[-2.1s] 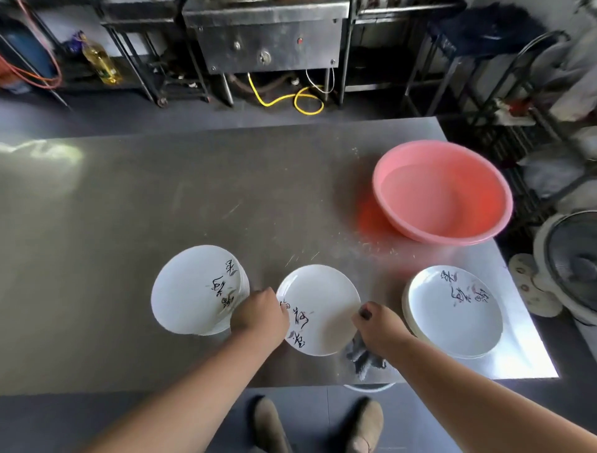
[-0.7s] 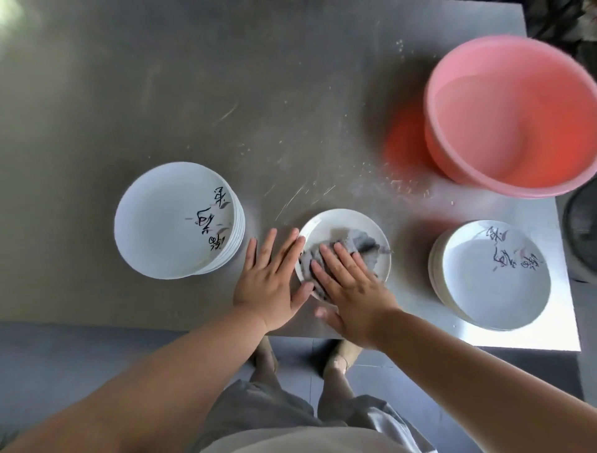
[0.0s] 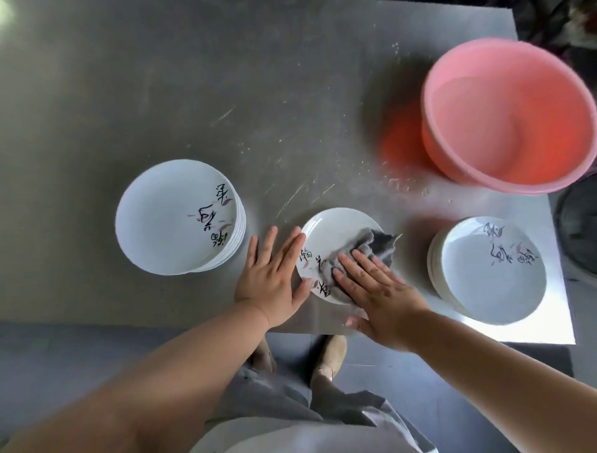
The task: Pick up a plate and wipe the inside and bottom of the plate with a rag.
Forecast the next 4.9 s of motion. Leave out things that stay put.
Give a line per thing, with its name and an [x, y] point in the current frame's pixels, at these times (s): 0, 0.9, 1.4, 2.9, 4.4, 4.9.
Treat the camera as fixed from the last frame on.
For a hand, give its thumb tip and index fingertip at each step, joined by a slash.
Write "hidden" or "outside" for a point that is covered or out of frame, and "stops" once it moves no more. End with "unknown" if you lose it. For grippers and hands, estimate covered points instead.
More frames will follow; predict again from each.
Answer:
white plate with calligraphy: [340, 255] [338, 258] [338, 251] [335, 240] [341, 237] [337, 240]
gray rag: [359, 261] [351, 223] [372, 233] [369, 251] [382, 235] [382, 248]
left hand: [307, 277]/[298, 235] [305, 275]/[296, 234] [306, 276]/[295, 233] [331, 278]/[290, 248] [312, 263]/[315, 233] [325, 284]/[310, 256]
right hand: [342, 315]/[338, 264] [328, 261]/[328, 215] [345, 263]/[359, 226] [343, 280]/[358, 243] [358, 256]/[367, 225] [352, 276]/[360, 240]

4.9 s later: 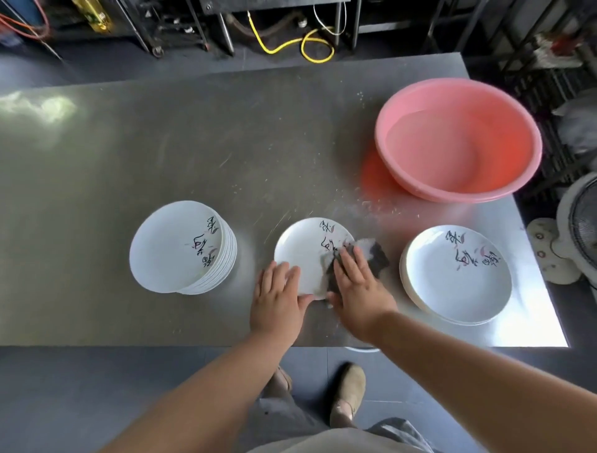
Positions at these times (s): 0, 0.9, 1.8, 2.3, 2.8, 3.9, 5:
white plate with calligraphy: [315, 259] [311, 275] [255, 140] [225, 24] outside hidden hidden
gray rag: [355, 262] [355, 305] [255, 134] [221, 62] hidden hidden hidden
left hand: [308, 299]/[293, 275] [269, 247]/[279, 280] [206, 139]/[228, 105] [151, 28]/outside unknown
right hand: [330, 290]/[336, 257] [354, 253]/[355, 272] [179, 245]/[218, 136] [153, 209]/[179, 62] unknown

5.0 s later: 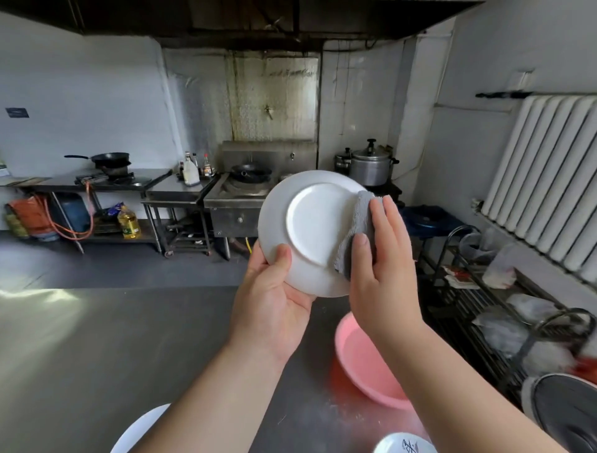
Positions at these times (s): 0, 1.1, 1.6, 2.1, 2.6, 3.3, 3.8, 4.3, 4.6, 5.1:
white plate with calligraphy: [319, 234] [308, 249] [295, 261] [317, 264] [412, 325] [448, 447] outside outside outside outside
white plate with calligraphy: [142, 432] [142, 432] [142, 432] [142, 432] [142, 432] [142, 432] [142, 432] [142, 432] [142, 432] outside
gray rag: [356, 234] [340, 258] [324, 238] [352, 259] [449, 311] outside outside outside [441, 437] [233, 424]
left hand: [293, 244]/[292, 215] [284, 261]/[306, 244] [254, 246]/[285, 239] [291, 261]/[316, 255] [376, 307]/[408, 311] [391, 385]/[412, 406] outside/[376, 439] outside/[379, 436] [357, 444]/[345, 417] [145, 433]/[141, 421]
right hand: [364, 236]/[379, 201] [334, 270]/[362, 233] [336, 246]/[335, 218] [356, 268]/[361, 240] [451, 306]/[445, 289] [491, 417]/[485, 451] outside outside [425, 437]/[446, 444] [216, 421]/[236, 417]

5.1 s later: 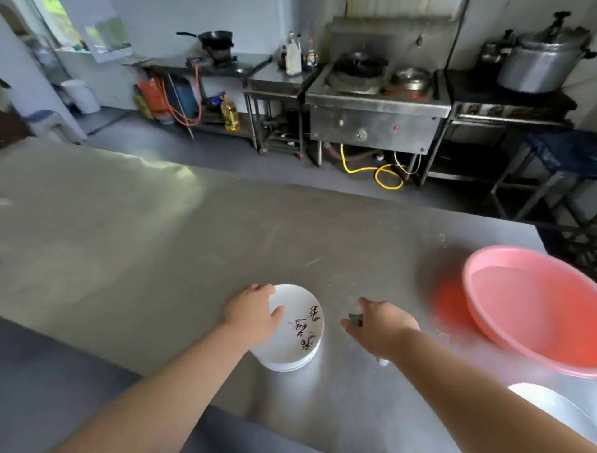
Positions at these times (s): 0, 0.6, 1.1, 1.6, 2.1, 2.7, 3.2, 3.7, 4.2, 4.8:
white plate with calligraphy: [285, 323] [288, 322] [369, 329] [394, 393] [393, 398] [396, 397] [393, 396] [393, 398] [392, 397] [389, 393]
gray rag: [358, 322] [333, 359] [412, 381] outside [454, 409] [410, 380] [417, 378] [427, 381] [417, 374] [410, 366]
left hand: [280, 304]/[274, 293] [246, 312]/[235, 322] [339, 326]/[321, 317] [380, 412]/[360, 359] [375, 425]/[360, 357] [371, 427]/[359, 363] [370, 425]/[362, 363] [368, 426]/[361, 362] [369, 426]/[361, 362] [367, 421]/[362, 362]
right hand: [343, 315]/[359, 317] [323, 319]/[328, 324] [411, 346]/[418, 354] [432, 421]/[442, 431] [455, 389]/[459, 392] [368, 391]/[383, 361] [382, 401]/[392, 362] [407, 413]/[408, 370] [397, 406]/[407, 364] [395, 393]/[401, 355]

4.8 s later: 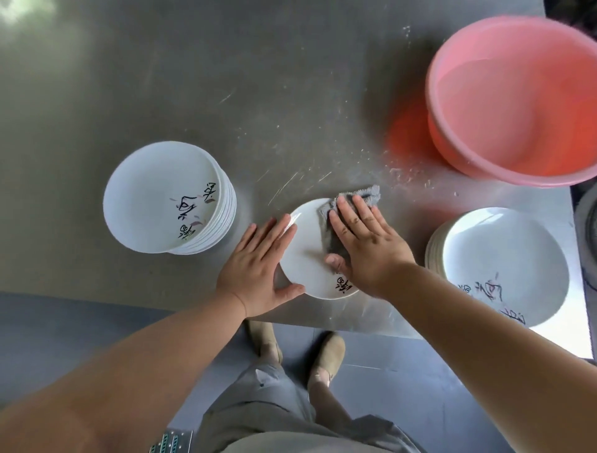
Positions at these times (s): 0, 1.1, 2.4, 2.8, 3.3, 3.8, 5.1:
white plate with calligraphy: [326, 248] [330, 247] [329, 221] [326, 230] [332, 228] [334, 229] [323, 130]
gray rag: [347, 217] [352, 265] [368, 218] [363, 232] [366, 230] [358, 276] [516, 162]
left hand: [300, 283]/[289, 223] [304, 282]/[295, 229] [310, 261]/[293, 225] [321, 288]/[301, 268] [311, 265]/[300, 237] [319, 267]/[306, 243] [268, 107]/[282, 65]
right hand: [327, 251]/[337, 206] [317, 302]/[344, 255] [345, 249]/[360, 211] [345, 266]/[351, 223] [343, 267]/[354, 224] [376, 274]/[358, 274] [552, 121]/[520, 116]

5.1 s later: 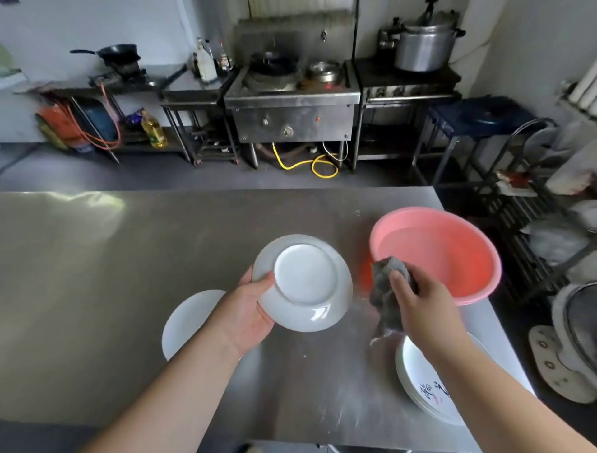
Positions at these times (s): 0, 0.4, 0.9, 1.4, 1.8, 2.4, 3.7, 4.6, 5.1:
white plate with calligraphy: [302, 283] [336, 279] [359, 277] [393, 332] [405, 335] [380, 278] [368, 265] [345, 263] [367, 237]
gray rag: [389, 293] [354, 252] [372, 275] [424, 259] [410, 254] [413, 238] [438, 274] [401, 259] [416, 258]
left hand: [276, 275]/[282, 256] [310, 273]/[326, 254] [322, 283]/[342, 254] [364, 326]/[377, 276] [369, 317]/[390, 281] [327, 278]/[348, 239] [345, 270]/[378, 251] [305, 246]/[346, 237] [335, 245]/[381, 229]
right hand: [397, 275]/[383, 274] [318, 316]/[329, 239] [325, 357]/[325, 256] [362, 336]/[339, 241] [384, 289]/[369, 230] [419, 239]/[433, 175] [392, 299]/[402, 243] [379, 291]/[386, 238] [401, 281]/[428, 222]

